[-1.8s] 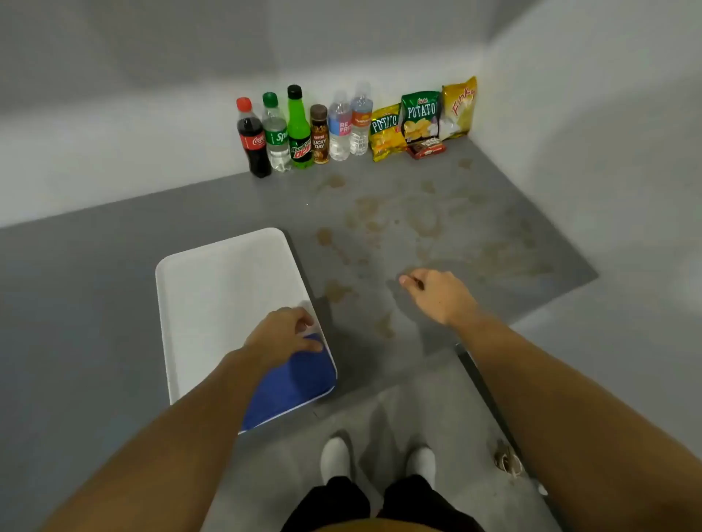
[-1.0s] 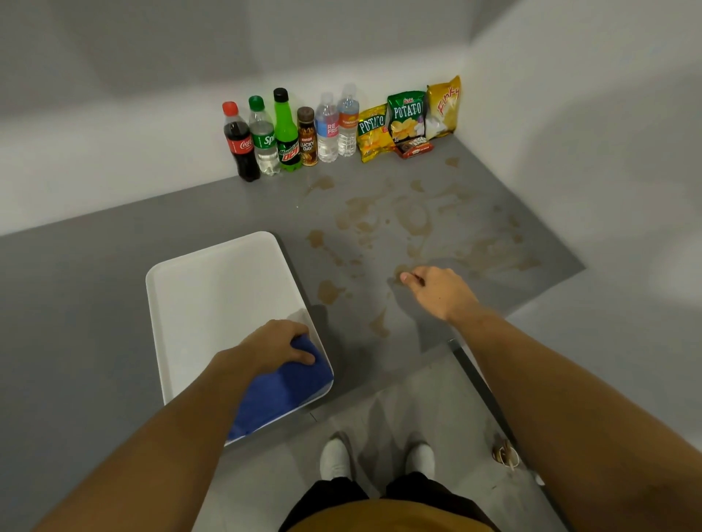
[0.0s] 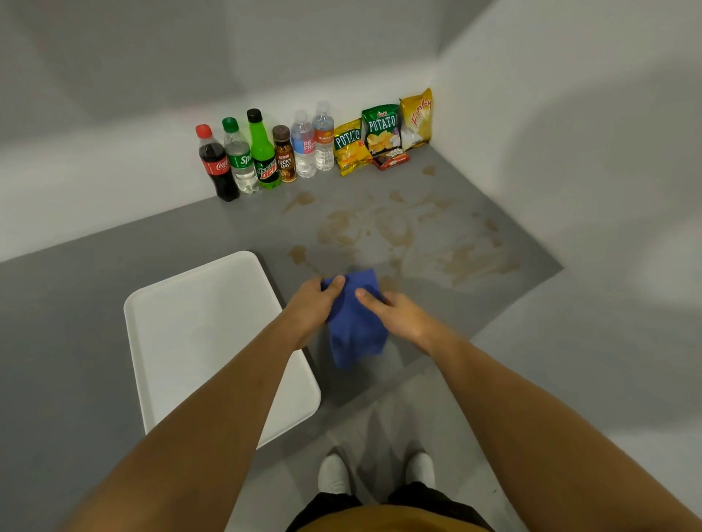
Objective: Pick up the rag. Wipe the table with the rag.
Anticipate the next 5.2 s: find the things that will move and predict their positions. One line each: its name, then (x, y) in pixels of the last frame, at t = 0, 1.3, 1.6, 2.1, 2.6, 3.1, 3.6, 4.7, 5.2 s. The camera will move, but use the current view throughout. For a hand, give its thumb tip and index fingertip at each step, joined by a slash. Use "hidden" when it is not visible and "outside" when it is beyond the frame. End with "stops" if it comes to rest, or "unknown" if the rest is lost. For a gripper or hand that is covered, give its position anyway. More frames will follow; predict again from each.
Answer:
blue rag: (355, 318) (349, 328) (345, 326) (351, 302) (349, 337) (350, 305) (389, 324) (419, 296) (445, 271)
left hand: (341, 274)/(340, 288) (298, 273)/(297, 271) (293, 267)/(292, 265) (294, 271)/(290, 269) (282, 273)/(281, 269) (301, 276)/(299, 274) (330, 278)/(328, 282) (370, 266)/(364, 282) (378, 264)/(372, 275)
right hand: (355, 287)/(357, 307) (325, 332)/(323, 303) (318, 331)/(309, 304) (328, 296)/(326, 274) (321, 340)/(318, 313) (327, 303)/(324, 279) (361, 323)/(371, 296) (394, 292)/(396, 268) (425, 266)/(425, 245)

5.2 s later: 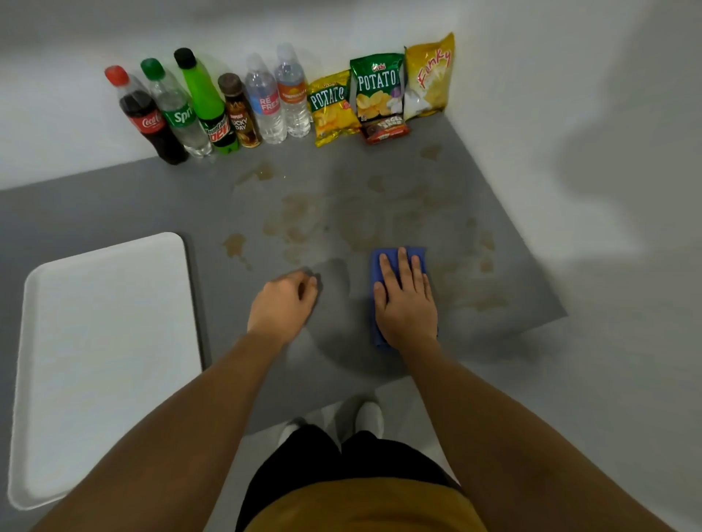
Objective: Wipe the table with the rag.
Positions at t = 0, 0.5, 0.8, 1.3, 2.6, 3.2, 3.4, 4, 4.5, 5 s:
blue rag: (403, 296) (399, 330) (405, 301) (453, 302) (450, 313) (468, 245) (484, 260) (410, 293) (435, 241) (410, 299)
left hand: (312, 278)/(306, 289) (336, 279)/(335, 274) (352, 297)/(354, 272) (358, 293)/(357, 270) (358, 294)/(357, 270) (357, 294)/(356, 271) (357, 293)/(356, 270) (358, 294)/(355, 271) (358, 294)/(357, 270) (350, 294)/(348, 271)
right hand: (380, 284)/(389, 256) (374, 314)/(392, 285) (380, 287)/(390, 261) (435, 286)/(454, 264) (431, 295)/(458, 277) (452, 228)/(467, 210) (471, 243)/(490, 225) (384, 280)/(397, 252) (416, 230)/(428, 208) (388, 286)/(406, 260)

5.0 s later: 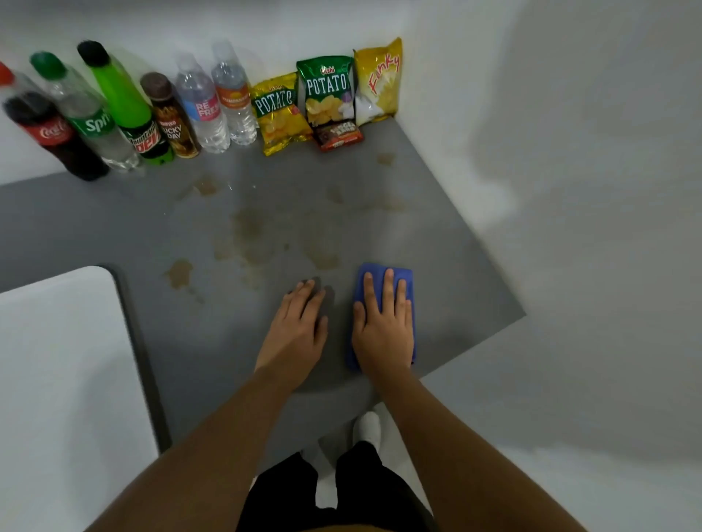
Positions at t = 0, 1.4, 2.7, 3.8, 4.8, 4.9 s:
blue rag: (383, 317) (289, 347) (235, 342) (192, 301) (214, 269) (213, 282)
left hand: (321, 318)/(316, 294) (318, 334)/(290, 300) (263, 330)/(236, 295) (218, 289)/(187, 257) (242, 259)/(219, 229) (241, 272)/(218, 240)
right hand: (359, 306)/(375, 276) (364, 279)/(374, 251) (356, 281)/(374, 252) (357, 276)/(374, 249) stops

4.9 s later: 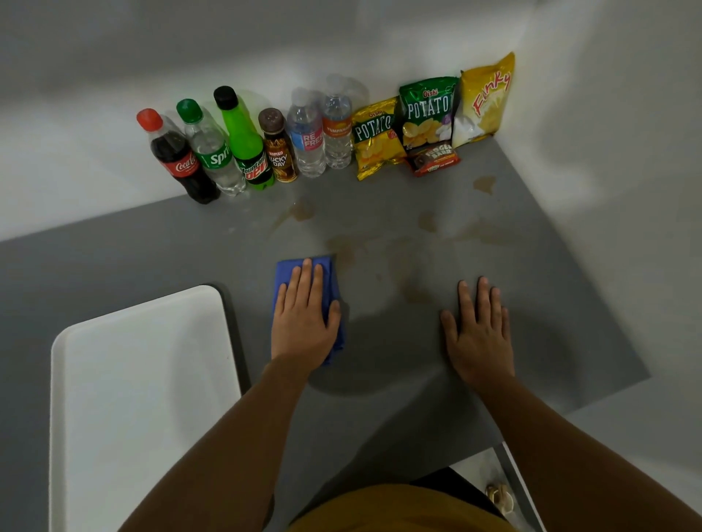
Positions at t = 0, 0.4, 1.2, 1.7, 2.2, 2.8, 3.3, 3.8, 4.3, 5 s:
blue rag: (307, 308) (276, 281) (309, 276) (292, 239) (364, 269) (362, 273) (394, 263) (408, 312) (414, 249) (419, 288)
left hand: (333, 301)/(313, 267) (297, 269)/(274, 241) (335, 270)/(320, 236) (315, 230)/(297, 200) (389, 261)/(375, 227) (303, 248)/(299, 247) (318, 241)/(313, 252) (326, 244)/(322, 254) (324, 242)/(320, 249) (342, 226)/(336, 233)
right hand: (448, 313)/(468, 283) (448, 313)/(469, 282) (449, 313)/(468, 284) (449, 313)/(470, 284) (449, 312)/(470, 284) (333, 261)/(347, 236) (372, 248)/(374, 221) (377, 296)/(389, 266) (387, 239)/(385, 214) (391, 273)/(403, 245)

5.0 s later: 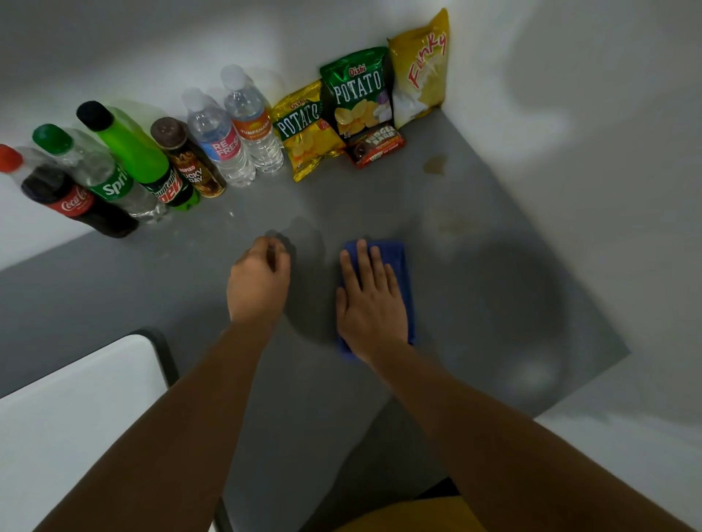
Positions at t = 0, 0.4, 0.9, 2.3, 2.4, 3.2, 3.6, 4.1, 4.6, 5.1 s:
blue rag: (375, 296) (343, 256) (417, 239) (471, 246) (466, 257) (434, 187) (451, 204) (431, 218) (453, 186) (501, 256)
left hand: (276, 243)/(274, 251) (275, 243)/(273, 245) (290, 232)/(287, 237) (346, 219)/(340, 234) (349, 217)/(343, 233) (330, 213)/(330, 217) (335, 209)/(336, 213) (337, 213)/(337, 218) (328, 211)/(328, 216) (336, 234)/(337, 240)
right hand: (342, 285)/(352, 250) (311, 256)/(302, 226) (389, 225)/(393, 196) (449, 227)/(463, 199) (441, 239)/(457, 210) (415, 166)/(428, 141) (435, 184)/(457, 161) (406, 203)/(414, 174) (430, 172)/(437, 145) (473, 239)/(484, 210)

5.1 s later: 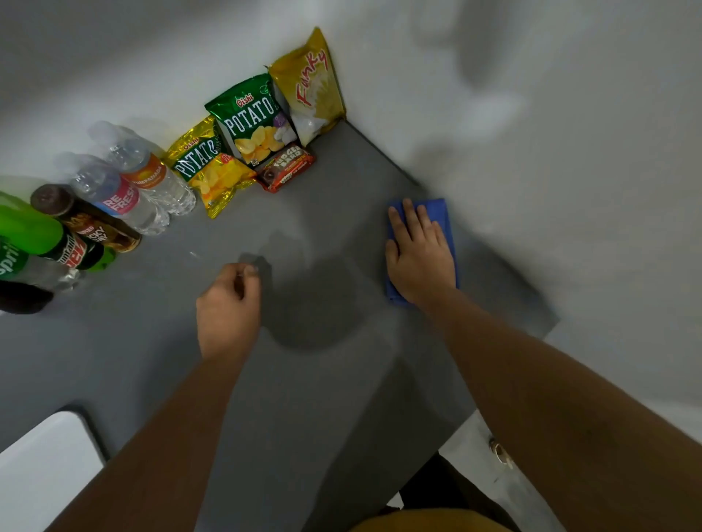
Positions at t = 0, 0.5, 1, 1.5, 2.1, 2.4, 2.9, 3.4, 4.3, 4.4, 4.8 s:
blue rag: (422, 251) (379, 297) (434, 267) (427, 359) (415, 343) (438, 377) (340, 453) (343, 403) (261, 483) (257, 456) (305, 415)
left hand: (245, 266)/(252, 271) (244, 298)/(247, 304) (244, 307)/(247, 318) (244, 325)/(249, 338) (240, 352)/(244, 362) (232, 372)/(237, 382) (204, 387)/(213, 397) (199, 384)/(210, 395) (160, 397)/(177, 402) (159, 396)/(174, 400) (165, 411)/(178, 421)
right hand: (392, 240)/(398, 209) (344, 288)/(344, 254) (409, 256)/(410, 226) (397, 347)/(407, 307) (385, 334)/(384, 298) (407, 366)/(411, 326) (295, 450)/(297, 402) (306, 395)/(306, 354) (213, 493)/(208, 442) (212, 466)/(208, 419) (270, 406)/(282, 363)

